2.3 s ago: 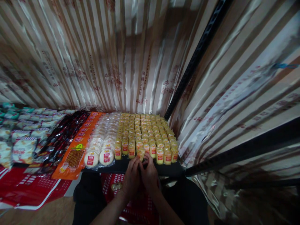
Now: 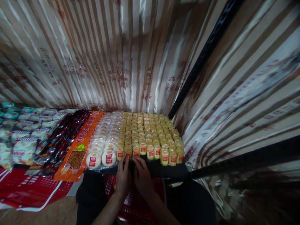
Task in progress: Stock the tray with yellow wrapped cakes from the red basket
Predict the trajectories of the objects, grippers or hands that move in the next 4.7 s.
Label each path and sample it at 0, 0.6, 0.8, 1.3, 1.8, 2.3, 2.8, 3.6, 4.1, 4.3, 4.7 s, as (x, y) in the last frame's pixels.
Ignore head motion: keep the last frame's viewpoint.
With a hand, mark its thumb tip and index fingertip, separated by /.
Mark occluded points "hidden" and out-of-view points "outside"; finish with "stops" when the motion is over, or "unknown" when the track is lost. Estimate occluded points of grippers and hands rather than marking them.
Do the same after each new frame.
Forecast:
left hand: (126, 167)/(129, 157) (146, 163)/(146, 153) (147, 161)/(146, 150) (148, 163)/(147, 152) (149, 162)/(147, 151) (149, 162)/(148, 151) (149, 161)/(147, 150) (149, 161)/(147, 151) (149, 161)/(147, 151) (149, 162)/(146, 151) (147, 163)/(146, 152)
right hand: (137, 167)/(132, 158) (158, 177)/(152, 168) (157, 174)/(152, 166) (153, 138)/(149, 134) (147, 125)/(143, 130) (148, 122)/(144, 129) (145, 121)/(142, 126) (147, 121)/(145, 126) (147, 125)/(144, 129) (159, 137)/(154, 136) (157, 173)/(152, 163)

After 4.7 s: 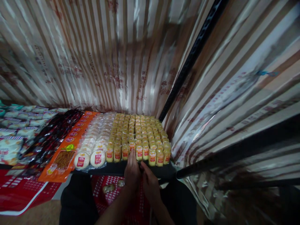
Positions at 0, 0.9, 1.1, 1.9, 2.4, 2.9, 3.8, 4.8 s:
left hand: (135, 163)/(135, 152) (134, 164)/(137, 153) (135, 165)/(139, 156) (139, 163)/(143, 155) stops
right hand: (144, 172)/(140, 163) (141, 168)/(136, 157) (141, 168)/(137, 157) (149, 149)/(144, 144) (142, 140)/(139, 133) (141, 136)/(140, 134) unknown

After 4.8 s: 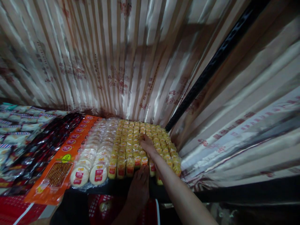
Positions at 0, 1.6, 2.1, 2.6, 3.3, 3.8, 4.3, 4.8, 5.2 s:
left hand: (142, 183)/(149, 169) (143, 182)/(151, 172) (150, 183)/(150, 173) (150, 185)/(150, 175) (150, 185)/(150, 176) (149, 183)/(151, 173) (145, 181)/(150, 168) (148, 183)/(151, 171) (148, 184)/(150, 172)

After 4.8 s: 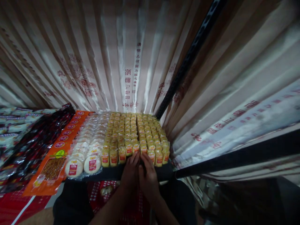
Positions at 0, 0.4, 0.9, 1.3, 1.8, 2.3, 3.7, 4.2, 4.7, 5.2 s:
left hand: (141, 167)/(143, 157) (141, 168)/(142, 157) (140, 167)/(143, 158) (144, 168)/(147, 157) (146, 169)/(150, 159) (145, 168)/(151, 159) (145, 168)/(151, 158) (142, 168)/(148, 157) (141, 167)/(148, 156) (144, 168)/(150, 157)
right hand: (143, 165)/(141, 155) (141, 167)/(142, 155) (141, 166)/(143, 155) (145, 164)/(146, 154) (141, 154)/(144, 143) (139, 150)/(143, 141) (139, 139)/(144, 136) (141, 134)/(144, 133) (140, 131)/(143, 132) (136, 127)/(141, 129)

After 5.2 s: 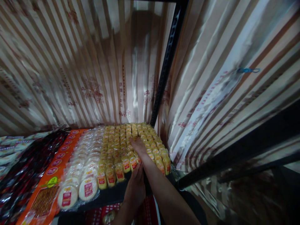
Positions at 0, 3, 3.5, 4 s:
right hand: (130, 138)/(135, 139) (128, 132)/(130, 129) stops

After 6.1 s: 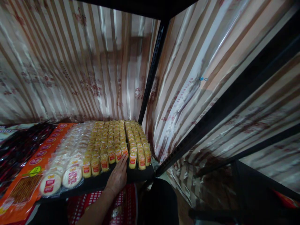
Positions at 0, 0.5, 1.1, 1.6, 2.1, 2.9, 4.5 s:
yellow wrapped cake with red label: (133, 161) (133, 161) (133, 161) (132, 160) (131, 159) (129, 154) (130, 154)
left hand: (121, 172)/(129, 160) (122, 172)/(128, 160) (123, 171)/(128, 161) (127, 170)/(130, 165) (131, 171)/(135, 162) (131, 169)/(135, 159) (133, 170)/(137, 162)

